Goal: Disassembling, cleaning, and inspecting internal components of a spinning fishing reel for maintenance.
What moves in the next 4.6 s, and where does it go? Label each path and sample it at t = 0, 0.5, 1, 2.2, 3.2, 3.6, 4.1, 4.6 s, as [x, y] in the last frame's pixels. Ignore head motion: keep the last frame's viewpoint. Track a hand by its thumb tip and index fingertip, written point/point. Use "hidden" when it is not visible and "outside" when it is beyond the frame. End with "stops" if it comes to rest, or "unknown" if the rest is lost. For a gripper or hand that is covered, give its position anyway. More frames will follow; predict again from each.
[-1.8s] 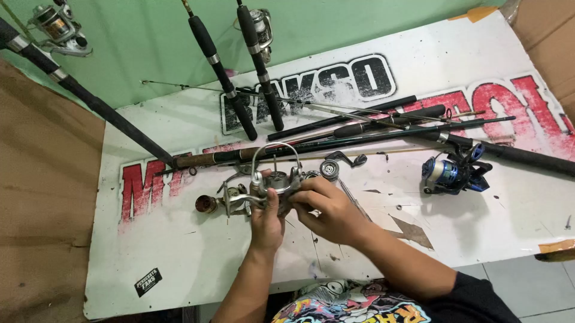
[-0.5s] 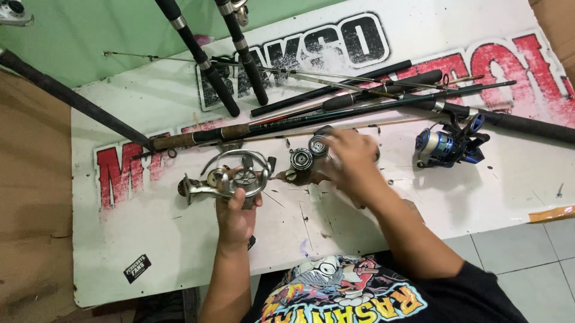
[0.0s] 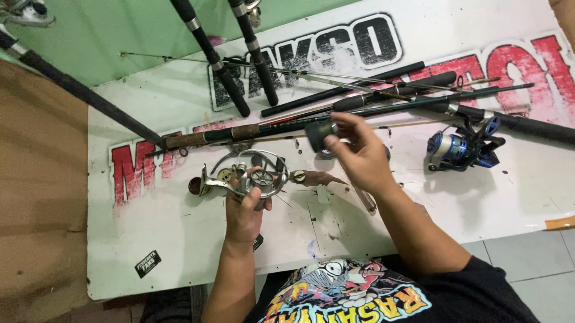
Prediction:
silver spinning reel body: [258, 180] [281, 179] [281, 179] [279, 177] [272, 167] [272, 168] [279, 177] [283, 179]
dark spool with silver rim: [321, 135] [305, 156] [305, 158] [302, 167] [287, 170] [286, 174] [290, 187] [288, 196]
left hand: [256, 189]/[256, 170] [285, 188]/[281, 172] [287, 188]/[283, 169] [284, 186]/[278, 166] [265, 179]/[272, 154] [272, 191]/[277, 155] [273, 181]/[283, 162] [271, 175]/[289, 164]
right hand: [325, 141]/[331, 112] [317, 163]/[311, 131] [312, 167]/[310, 136] [302, 174]/[295, 146] [288, 189]/[289, 151] [287, 193]/[290, 165] [292, 210]/[283, 174] [294, 218]/[278, 187]

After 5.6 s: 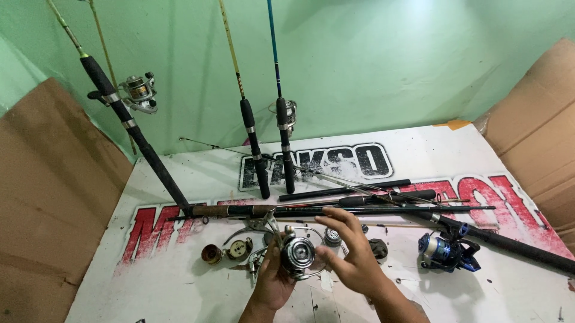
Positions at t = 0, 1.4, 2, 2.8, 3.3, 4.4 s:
silver spinning reel body: [289, 253] [296, 236] [299, 241] [297, 249] [292, 248] [246, 255]
dark spool with silver rim: [300, 253] [297, 223] [302, 226] [307, 244] [306, 243] [243, 237]
left hand: [275, 247]/[288, 231] [289, 248]/[296, 226] [302, 255]/[292, 221] [297, 260]/[303, 236] [297, 262]/[296, 234] [244, 254]/[245, 238]
right hand: [317, 246]/[316, 219] [313, 243]/[317, 205] [304, 262]/[304, 217] [317, 249]/[312, 216] [319, 257]/[311, 222] [317, 271]/[314, 263]

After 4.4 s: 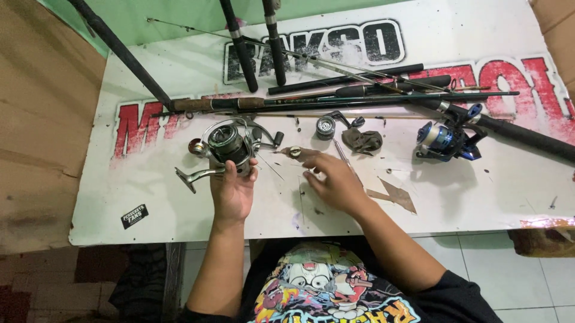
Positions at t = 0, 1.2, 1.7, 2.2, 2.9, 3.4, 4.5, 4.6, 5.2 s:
silver spinning reel body: [230, 160] [242, 129] [265, 130] [263, 133] [271, 134] [270, 144] stops
dark spool with silver rim: [225, 141] [233, 106] [261, 109] [256, 112] [274, 116] [273, 128] [271, 121] stops
metal crank handle with dark knob: [295, 153] [299, 136] [298, 141] [276, 147] [285, 149] [294, 155] [294, 159] [292, 158] [297, 159]
left hand: [226, 158]/[228, 143] [224, 122]/[235, 107] [247, 118]/[264, 104] [246, 126]/[268, 113] [271, 138]/[273, 112] [281, 148]/[268, 121] [261, 138]/[278, 125] [256, 138]/[276, 126] [261, 141]/[272, 122]
right hand: [306, 175]/[304, 168] [304, 145]/[307, 136] [298, 148]/[301, 130] [278, 153]/[276, 139] [283, 157]/[284, 141] [290, 158]/[291, 152] [295, 167]/[295, 145] [297, 166]/[297, 155] [302, 163]/[300, 157]

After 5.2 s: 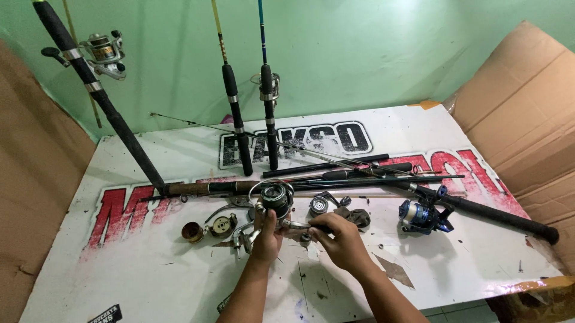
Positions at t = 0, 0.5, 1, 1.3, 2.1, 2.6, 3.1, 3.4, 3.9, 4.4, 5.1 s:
silver spinning reel body: [276, 215] [277, 208] [284, 212] [270, 204] [278, 207] [273, 205] [285, 210] [272, 207] [279, 212] [284, 210] [276, 210]
dark spool with silver rim: [275, 196] [279, 193] [284, 194] [268, 188] [281, 193] [274, 190] [288, 197] [272, 190] [280, 197] [286, 194] [277, 195]
metal crank handle with dark knob: [308, 227] [306, 226] [318, 218] [301, 223] [303, 236] [298, 230] [313, 219] [304, 226] [311, 217] [308, 218] [310, 211]
left hand: [270, 213]/[276, 196] [288, 210]/[271, 189] [279, 208]/[291, 196] [265, 203]/[274, 193] [280, 207]/[273, 190] [270, 207]/[274, 199] [285, 211]/[281, 192] [266, 205]/[279, 196] [275, 209]/[284, 204] [279, 207]/[279, 191] [275, 207]/[279, 199]
right hand: [312, 232]/[310, 225] [306, 244]/[311, 229] [329, 217]/[322, 209] [308, 243]/[309, 239] [306, 258]/[307, 250] [305, 252]/[306, 248] [323, 222]/[323, 215] [314, 236]/[315, 234] [319, 217]/[320, 211] [313, 219]/[312, 214] [318, 210]/[319, 202]

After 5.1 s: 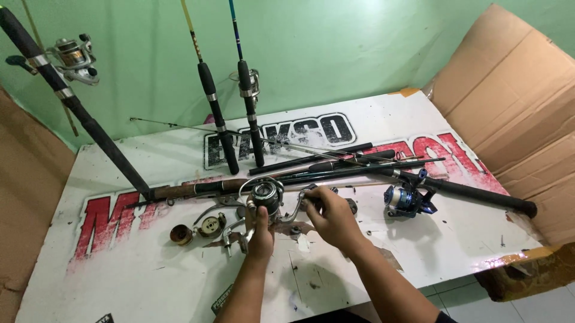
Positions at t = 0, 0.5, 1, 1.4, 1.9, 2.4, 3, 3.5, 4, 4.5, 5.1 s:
silver spinning reel body: [264, 207] [268, 208] [260, 206] [251, 208] [265, 210] [264, 218] [267, 209] [254, 214] [211, 208] [211, 207] [223, 211]
dark spool with silver rim: [264, 193] [268, 193] [260, 191] [248, 192] [265, 195] [266, 204] [268, 198] [253, 201] [205, 195] [207, 195] [218, 197]
metal crank handle with dark knob: [297, 206] [291, 220] [281, 227] [280, 226] [299, 220] [299, 216] [295, 213] [278, 221] [275, 225] [289, 232] [289, 232]
bright silver crank handle: [227, 232] [227, 232] [227, 232] [227, 232] [227, 232] [227, 232] [227, 232] [227, 232] hidden hidden [273, 199]
left hand: [262, 205]/[266, 197] [268, 209]/[266, 192] [257, 206]/[261, 198] [243, 204]/[250, 204] [260, 204]/[267, 199] [265, 204]/[262, 192] [275, 204]/[257, 188] [247, 214]/[259, 206] [198, 207]/[206, 193] [202, 204]/[205, 193] [215, 206]/[217, 196]
right hand: [305, 205]/[306, 198] [293, 226]/[293, 220] [282, 247]/[281, 242] [290, 244]/[290, 240] [307, 224]/[307, 217] [303, 210]/[306, 203] [302, 211]/[304, 202] [278, 232]/[280, 219] [279, 235]/[279, 222] [251, 227]/[247, 225] [289, 201]/[293, 200]

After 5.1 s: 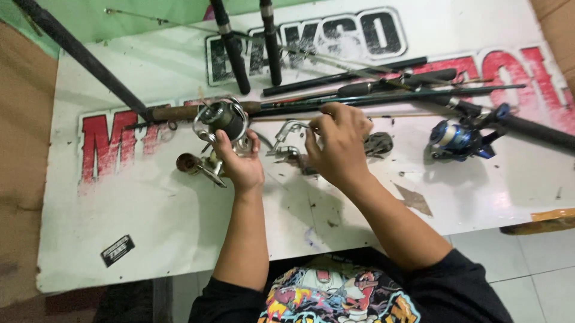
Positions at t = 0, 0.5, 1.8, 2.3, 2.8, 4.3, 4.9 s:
silver spinning reel body: [226, 136] [268, 130] [279, 137] [281, 137] [280, 137] [270, 136] [292, 141]
dark spool with silver rim: [219, 118] [265, 112] [278, 115] [279, 118] [280, 119] [268, 117] [295, 124]
bright silver crank handle: [290, 129] [313, 131] [319, 153] [319, 154] [317, 151] [305, 147] [326, 145]
left hand: [216, 131]/[218, 116] [279, 124]/[284, 118] [297, 136]/[298, 130] [300, 140]/[290, 124] [301, 140]/[276, 108] [282, 137]/[277, 121] [314, 143]/[290, 109]
right hand: [309, 129]/[315, 128] [317, 145]/[324, 141] [313, 163]/[314, 145] [313, 165]/[313, 150] [313, 159]/[307, 148] [309, 164]/[313, 143] [342, 136]/[334, 128]

